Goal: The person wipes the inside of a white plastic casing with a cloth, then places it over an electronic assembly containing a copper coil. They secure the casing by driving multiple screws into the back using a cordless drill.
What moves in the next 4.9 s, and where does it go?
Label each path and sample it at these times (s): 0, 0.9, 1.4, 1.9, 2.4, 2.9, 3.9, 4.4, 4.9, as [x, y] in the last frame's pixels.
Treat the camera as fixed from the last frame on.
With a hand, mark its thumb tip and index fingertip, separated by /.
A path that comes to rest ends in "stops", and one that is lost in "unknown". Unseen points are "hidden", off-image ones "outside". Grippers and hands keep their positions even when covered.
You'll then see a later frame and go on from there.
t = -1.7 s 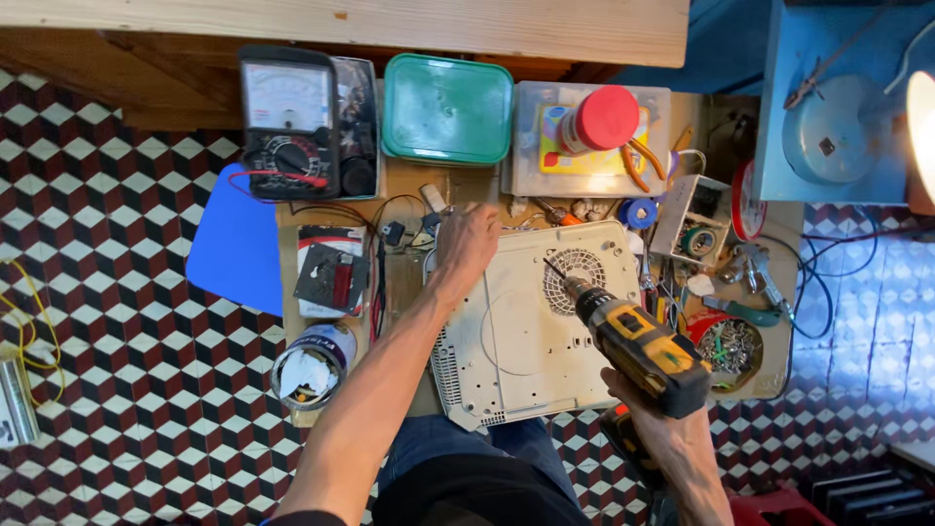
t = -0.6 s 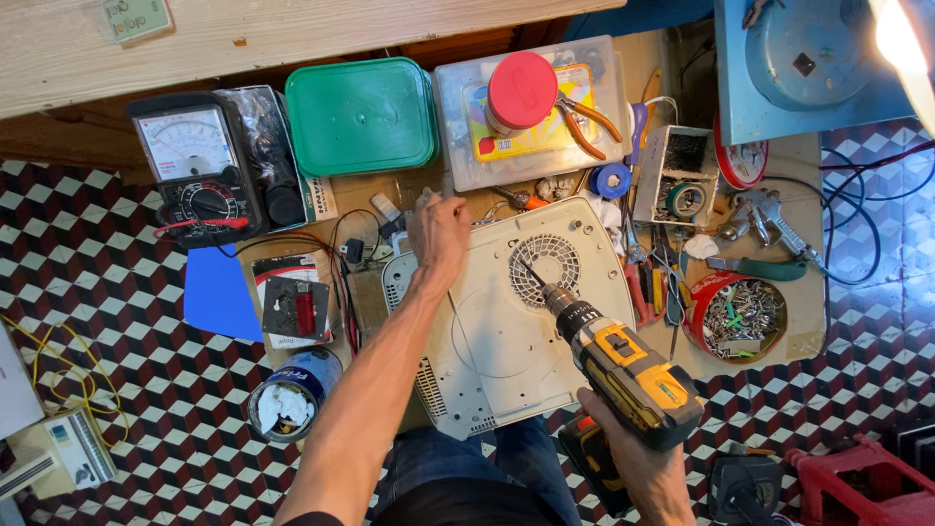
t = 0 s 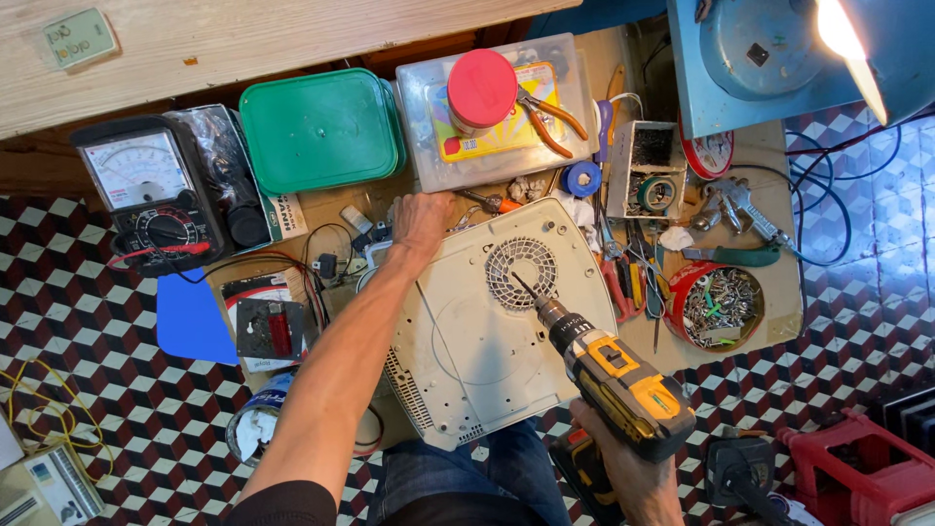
yellow and black cordless drill: [621, 387] [630, 408] [622, 419] [628, 424] [604, 490] outside outside [521, 493] [511, 483]
small metal screw: hidden hidden hidden hidden [420, 381] [445, 464] [465, 400] hidden hidden
left hand: [449, 203]/[444, 210] [435, 218]/[435, 209] [453, 213]/[439, 206] [446, 206]/[435, 200] [406, 385]/[412, 359] [431, 468]/[431, 453] [459, 417]/[446, 402] [443, 404]/[440, 381] [449, 414]/[444, 382]
right hand: [580, 410]/[587, 395] [586, 428]/[602, 405] [581, 443]/[602, 408] [587, 452]/[604, 422] outside/[575, 493] outside outside/[522, 500] outside/[537, 498] [523, 521]/[517, 474]

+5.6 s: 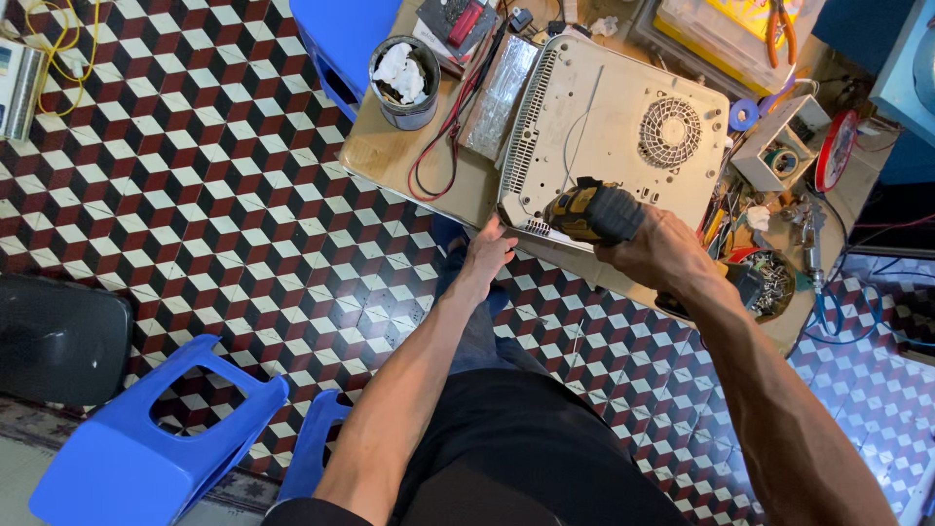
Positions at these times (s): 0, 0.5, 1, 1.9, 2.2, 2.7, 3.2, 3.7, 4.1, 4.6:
yellow and black cordless drill: [605, 216] [609, 217] [611, 219] [609, 219] [606, 212] [601, 218] [602, 227] [592, 237] [689, 326] [777, 357]
white plastic casing with fan vent: [612, 150] [612, 150] [612, 150] [612, 150] [612, 150] [612, 150] [612, 150] [612, 150] [635, 174] [681, 166]
left hand: [505, 244]/[499, 209] [501, 245]/[498, 209] [505, 239]/[499, 210] [506, 244]/[501, 209] [506, 245]/[502, 208] [504, 247]/[500, 208] [509, 240]/[496, 205] [505, 249]/[488, 212] [514, 232]/[505, 190] [675, 162]/[684, 143]
right hand: [603, 254]/[614, 237] [605, 244]/[609, 212] [608, 243]/[591, 196] [614, 240]/[583, 190] [614, 235]/[584, 186] [607, 238]/[577, 189] [611, 243]/[580, 196] [616, 244]/[571, 202] [657, 349]/[671, 331] [740, 354]/[742, 351]

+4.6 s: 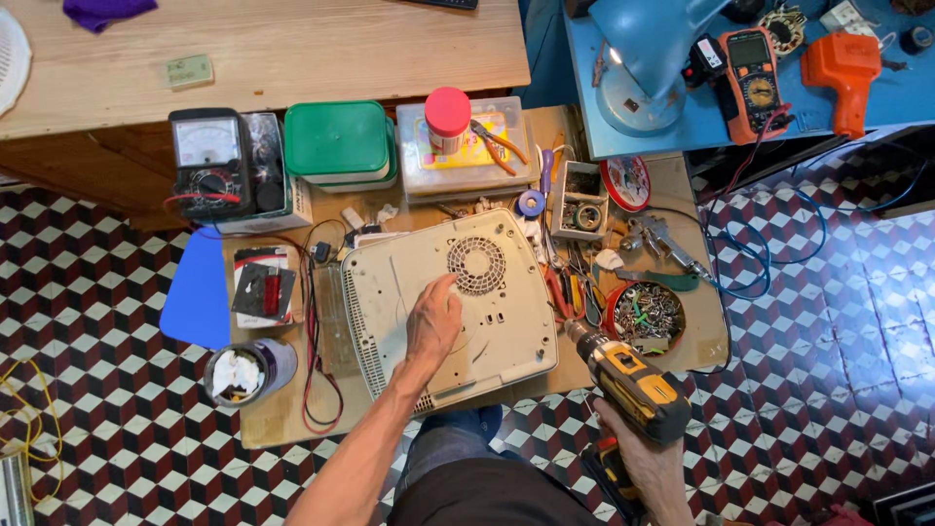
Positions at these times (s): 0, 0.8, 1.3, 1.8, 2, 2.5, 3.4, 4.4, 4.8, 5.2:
yellow and black cordless drill: [634, 389] [633, 399] [638, 392] [602, 351] [601, 350] [612, 343] [627, 372] [621, 393] [613, 373] [591, 333]
white plastic casing with fan vent: [449, 308] [435, 274] [445, 300] [441, 319] stops
small metal screw: hidden hidden hidden hidden hidden hidden [499, 278] [515, 292] [535, 298] [528, 288]
left hand: [452, 297]/[451, 276] [485, 249]/[479, 232] [410, 237]/[407, 232] [418, 251]/[405, 244] [417, 264]/[405, 256] [410, 246]/[404, 258] [488, 266]/[491, 268] [511, 282]/[511, 284] [530, 289]/[532, 293] [526, 292]/[532, 286]
right hand: [600, 412]/[612, 398] [609, 415]/[622, 393] [605, 405]/[608, 396] [569, 369]/[579, 357] [574, 367]/[583, 357] [578, 362]/[584, 353] [618, 407]/[596, 383] [620, 426]/[599, 402] [614, 393]/[619, 352] [585, 353]/[594, 315]

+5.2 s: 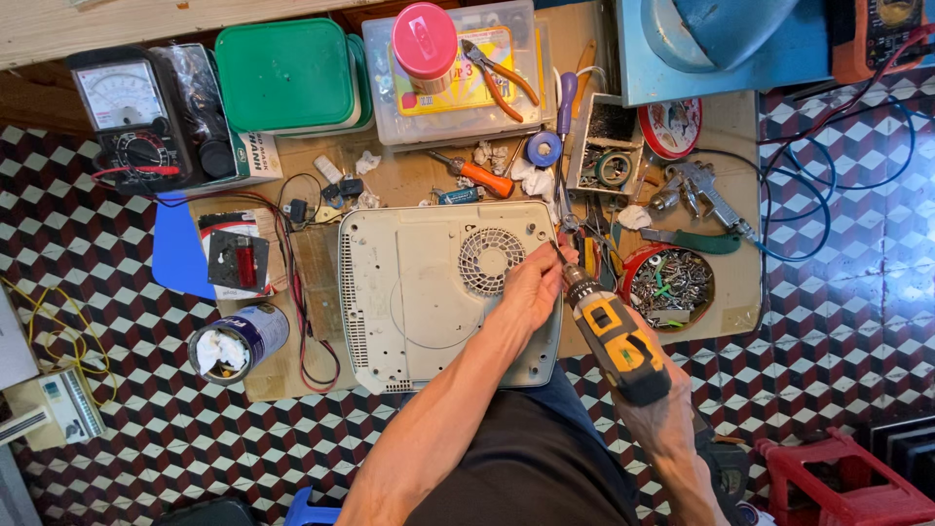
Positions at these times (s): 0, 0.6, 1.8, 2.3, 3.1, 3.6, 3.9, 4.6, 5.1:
yellow and black cordless drill: [618, 342] [622, 299] [615, 260] [610, 251] [620, 254] [617, 241] [781, 299] [680, 251] [693, 267]
small metal screw: [554, 245] [543, 238] [539, 244] [538, 245] [534, 245] hidden hidden hidden hidden
left hand: [550, 252]/[559, 241] [547, 250]/[546, 240] [449, 279]/[447, 270] [446, 278]/[446, 269] [444, 276]/[445, 267] [439, 272]/[443, 266] [446, 273]/[448, 268] [356, 369]/[362, 349] [344, 404]/[339, 390]
right hand: [607, 365]/[626, 320] [604, 326]/[616, 305] [601, 290]/[607, 264] [604, 290]/[616, 268] [597, 274]/[593, 238] [622, 271]/[581, 225] [719, 327]/[742, 296] [667, 269]/[667, 263] [703, 300]/[725, 286]

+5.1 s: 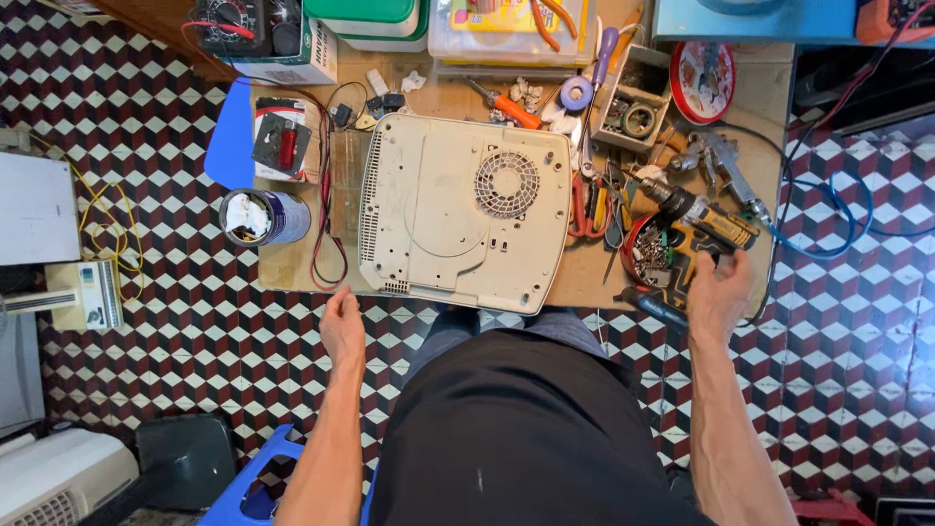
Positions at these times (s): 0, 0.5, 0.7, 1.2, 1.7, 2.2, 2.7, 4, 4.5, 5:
white plastic casing with fan vent: [465, 212] [465, 219] [456, 215] [463, 224] [466, 228] [460, 244] [463, 256] [452, 234] stops
small metal screw: hidden hidden hidden hidden hidden hidden hidden hidden [401, 128] [453, 128]
left hand: [349, 295]/[348, 288] [361, 281]/[367, 274] [355, 269]/[356, 261] [360, 223]/[357, 220] [377, 223]/[361, 228] [378, 251]/[356, 252] [348, 193]/[321, 185] [352, 90]/[353, 67] [388, 133]/[383, 127] [396, 139]/[392, 140]
right hand: [701, 253]/[726, 249] [538, 291]/[545, 277] [528, 293]/[540, 282] [542, 258]/[558, 264] [526, 240]/[549, 251] [529, 231]/[546, 244] [533, 237]/[534, 252] [409, 116]/[406, 106] [405, 128]/[421, 132] [453, 134]/[459, 135]

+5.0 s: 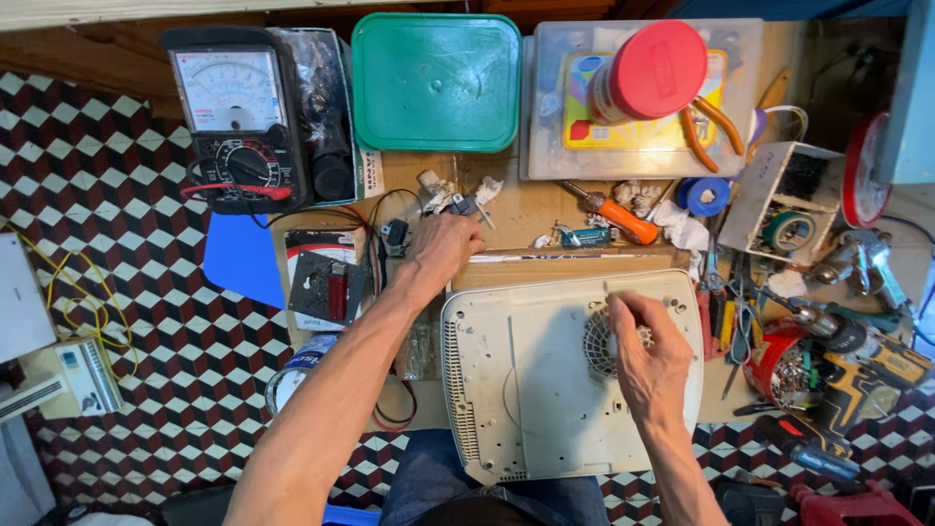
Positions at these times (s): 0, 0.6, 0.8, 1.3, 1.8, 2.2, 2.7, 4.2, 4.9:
yellow and black cordless drill: [865, 365] [865, 365] [865, 365] [865, 365] [842, 348] [877, 366] outside [833, 494] [830, 446]
small metal screw: hidden hidden hidden [655, 283] hidden hidden hidden [691, 333] [692, 337]
left hand: [483, 245]/[475, 242] [487, 228]/[476, 222] [544, 228]/[534, 215] [645, 293]/[644, 286] [607, 327]/[594, 307] [586, 383]/[573, 355] [754, 380]/[741, 348] [693, 346]/[695, 334] [692, 344]/[698, 339]
right hand: [614, 308]/[614, 298] [639, 385]/[642, 372] [677, 409]/[676, 393] [846, 406]/[834, 394] [825, 375]/[860, 376] [824, 397]/[831, 379] outside outside/[824, 508] [813, 486]/[818, 457]

